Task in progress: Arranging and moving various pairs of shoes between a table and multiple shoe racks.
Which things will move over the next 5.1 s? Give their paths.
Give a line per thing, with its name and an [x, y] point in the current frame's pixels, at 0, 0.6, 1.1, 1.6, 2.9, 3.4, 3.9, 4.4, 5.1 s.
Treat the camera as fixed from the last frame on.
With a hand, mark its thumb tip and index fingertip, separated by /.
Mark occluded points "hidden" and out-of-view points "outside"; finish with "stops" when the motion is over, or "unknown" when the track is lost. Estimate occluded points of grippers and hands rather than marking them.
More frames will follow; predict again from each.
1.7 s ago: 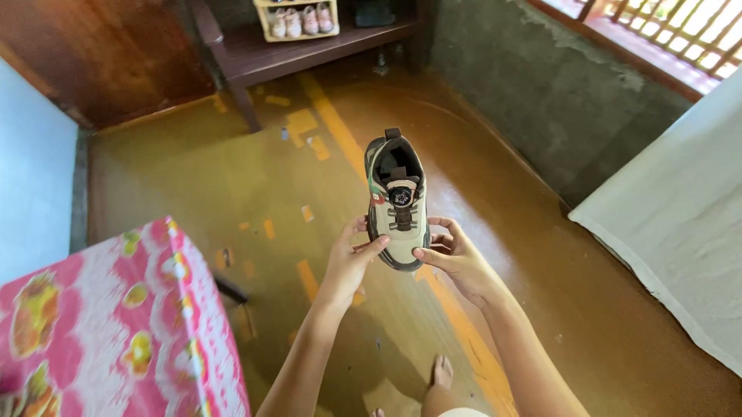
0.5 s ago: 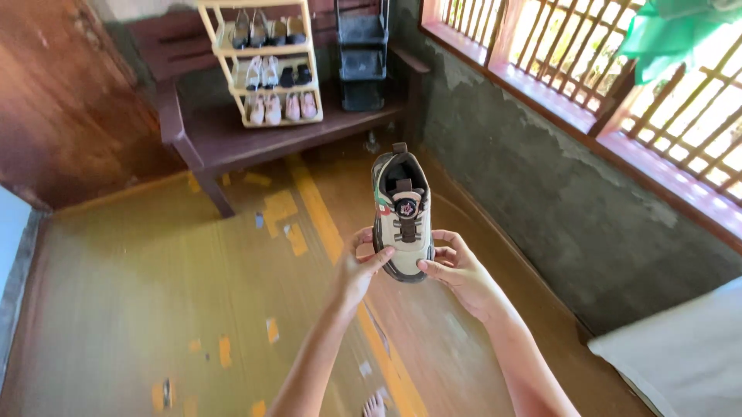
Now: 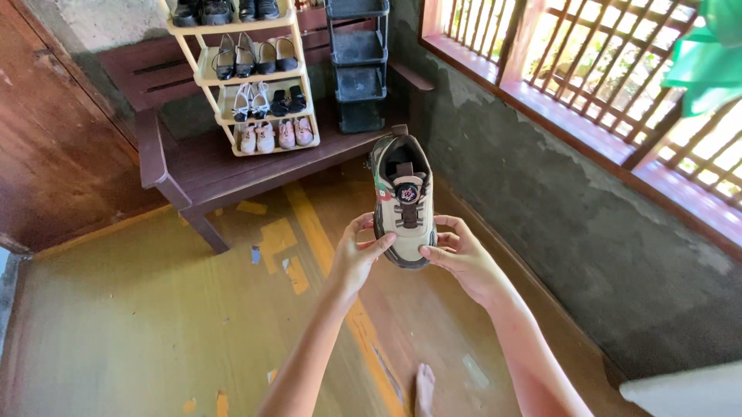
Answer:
beige and brown dial sneaker: [403, 200] [405, 64] [376, 5] outside outside outside outside outside outside
left hand: [393, 236]/[377, 217] [396, 113]/[380, 106] [373, 54]/[363, 51] [364, 7]/[355, 6] outside outside outside outside outside
right hand: [424, 250]/[430, 221] [420, 117]/[420, 105] [392, 54]/[394, 48] [382, 11]/[384, 7] outside outside outside outside outside

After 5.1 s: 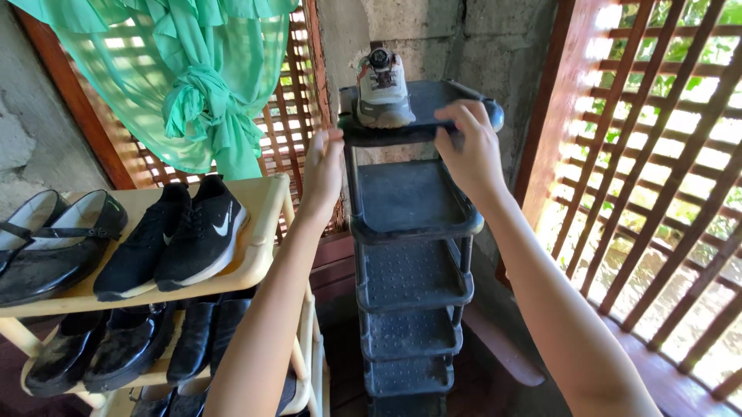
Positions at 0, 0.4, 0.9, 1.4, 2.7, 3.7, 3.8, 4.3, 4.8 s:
left hand: [340, 140]/[341, 134] [335, 184]/[345, 175] [330, 253]/[340, 241] outside/[287, 414] unknown
right hand: [439, 133]/[440, 115] [442, 189]/[439, 173] [423, 254]/[412, 244] [374, 382]/[358, 378] unknown

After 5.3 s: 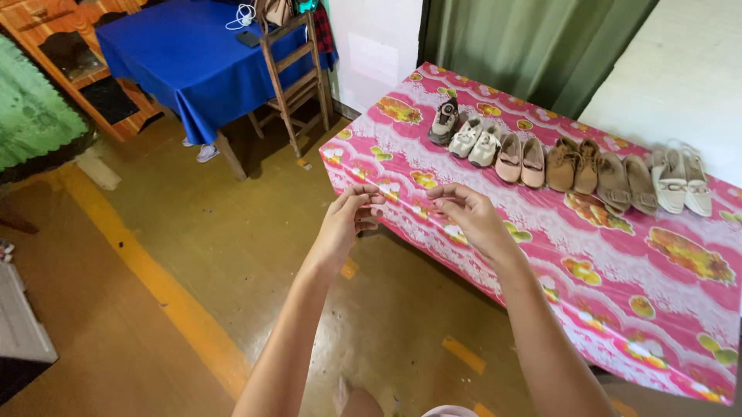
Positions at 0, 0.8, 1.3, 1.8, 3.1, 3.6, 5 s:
beige and brown dial sneaker: [444, 120] [444, 120] [444, 120] [444, 120] [450, 121] [468, 84] [534, 161]
left hand: [362, 196]/[377, 192] [376, 92]/[386, 94] [417, 76]/[424, 84] [426, 101]/[431, 108] [443, 128]/[440, 127] [459, 94]/[457, 88] [506, 168]/[531, 157]
right hand: [438, 204]/[428, 197] [426, 109]/[421, 107] [462, 89]/[457, 89] [460, 113]/[459, 113] [449, 128]/[459, 127] [468, 99]/[485, 90] [507, 181]/[552, 187]

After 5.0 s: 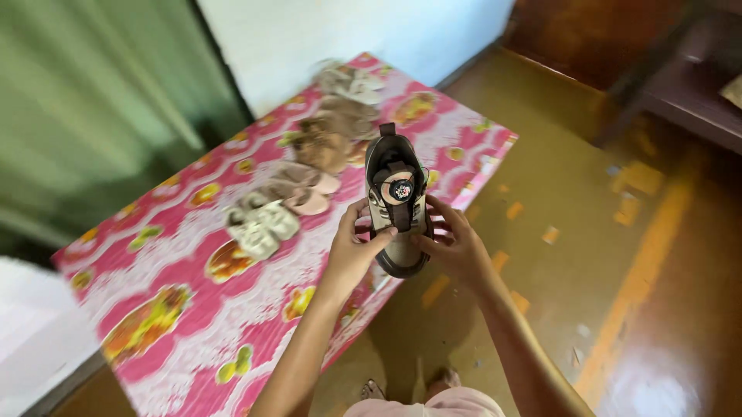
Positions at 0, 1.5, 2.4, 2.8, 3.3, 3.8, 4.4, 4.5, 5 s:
beige and brown dial sneaker: [398, 204] outside outside outside outside outside outside outside outside
left hand: [393, 233]/[373, 200] outside outside outside outside outside outside outside outside
right hand: [415, 238]/[427, 197] outside outside outside outside outside outside outside outside

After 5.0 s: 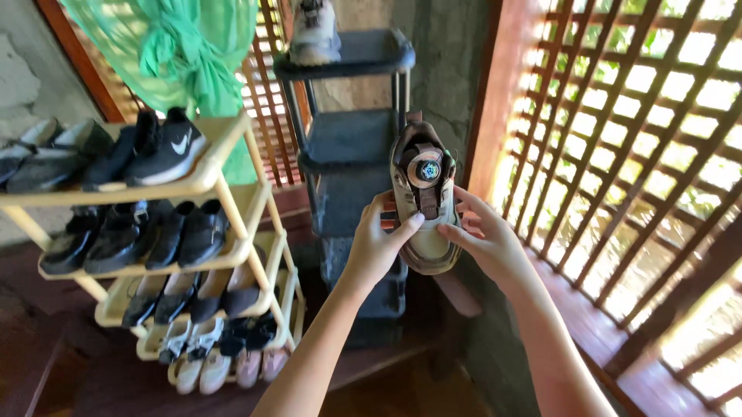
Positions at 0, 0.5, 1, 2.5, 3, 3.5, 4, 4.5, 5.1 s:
beige and brown dial sneaker: [425, 197] [397, 92] [385, 52] [374, 48] [374, 48] [374, 48] [374, 48] hidden hidden
left hand: [419, 218]/[400, 194] [391, 107]/[379, 103] [381, 58]/[366, 81] [342, 52]/[338, 44] [317, 130]/[329, 126] [284, 171]/[294, 166] [231, 258]/[245, 249] outside unknown
right hand: [441, 229]/[451, 190] [413, 118]/[417, 92] [394, 67]/[400, 59] [406, 65]/[410, 50] [392, 129]/[386, 118] [352, 162]/[343, 155] [307, 227]/[292, 224] [199, 389]/[177, 397] unknown

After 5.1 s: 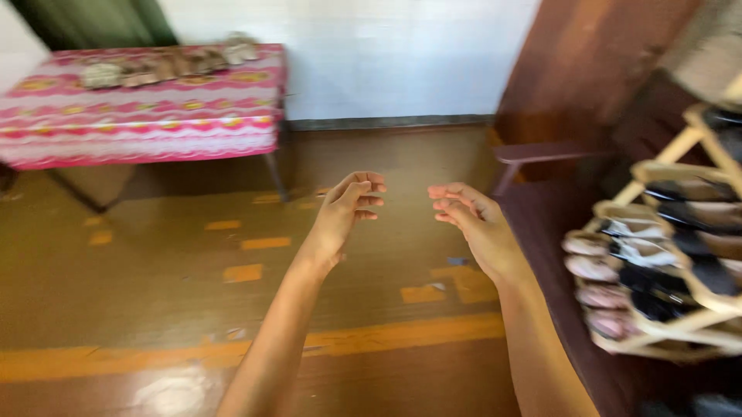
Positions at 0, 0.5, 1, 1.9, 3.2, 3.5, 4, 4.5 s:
left hand: [364, 184]/[383, 184] [145, 193]/[164, 185] [11, 183]/[36, 171] outside outside outside outside outside
right hand: [445, 201]/[431, 193] [233, 184]/[225, 181] [103, 154]/[94, 157] outside outside outside outside outside

